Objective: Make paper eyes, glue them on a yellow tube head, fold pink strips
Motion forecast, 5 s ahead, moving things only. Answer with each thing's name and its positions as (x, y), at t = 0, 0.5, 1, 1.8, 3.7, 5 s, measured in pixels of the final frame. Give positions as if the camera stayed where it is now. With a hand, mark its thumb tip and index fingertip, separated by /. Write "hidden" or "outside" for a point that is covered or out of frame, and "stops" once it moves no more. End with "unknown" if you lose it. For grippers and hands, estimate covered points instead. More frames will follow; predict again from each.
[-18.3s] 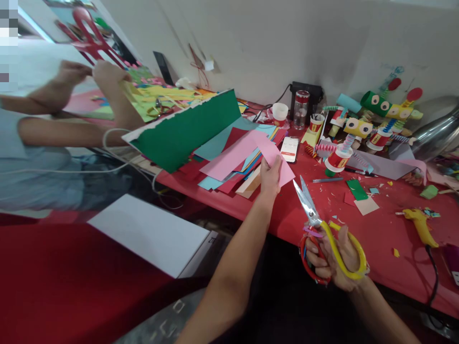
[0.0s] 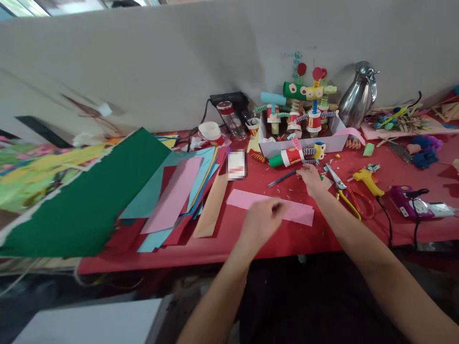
pink paper strip: (271, 205) (271, 205) (271, 205) (271, 205) (271, 205) (275, 231)
paper cup robot with yellow tube head and pink spring arms: (296, 155) (296, 152) (273, 146) stops
left hand: (290, 206)/(288, 209) (288, 165)/(285, 150) (284, 158)/(268, 148) (273, 167)/(261, 154) (272, 162)/(256, 151) (275, 245)/(285, 237)
right hand: (294, 167)/(295, 165) (286, 191)/(286, 190) (285, 191)/(285, 190) (286, 191)/(286, 190) (356, 139)/(356, 138) (320, 232)/(309, 235)

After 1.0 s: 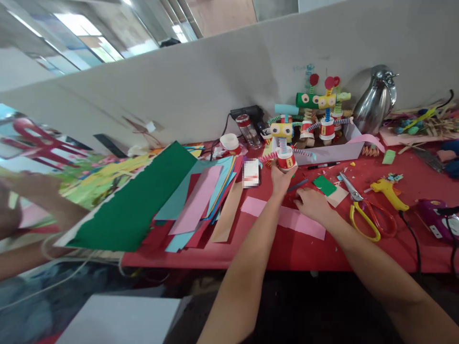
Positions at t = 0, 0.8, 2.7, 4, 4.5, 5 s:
pink paper strip: (284, 217) (284, 217) (284, 217) (286, 241) stops
left hand: (296, 166)/(281, 156) (285, 175)/(274, 162) (284, 171)/(269, 160) (285, 257)/(295, 249) (304, 249)/(310, 244) (283, 254)/(291, 251)
right hand: (297, 200)/(297, 199) (298, 200)/(297, 199) (373, 148)/(372, 146) (333, 247)/(320, 250) (330, 242)/(323, 243) (315, 245)/(313, 248)

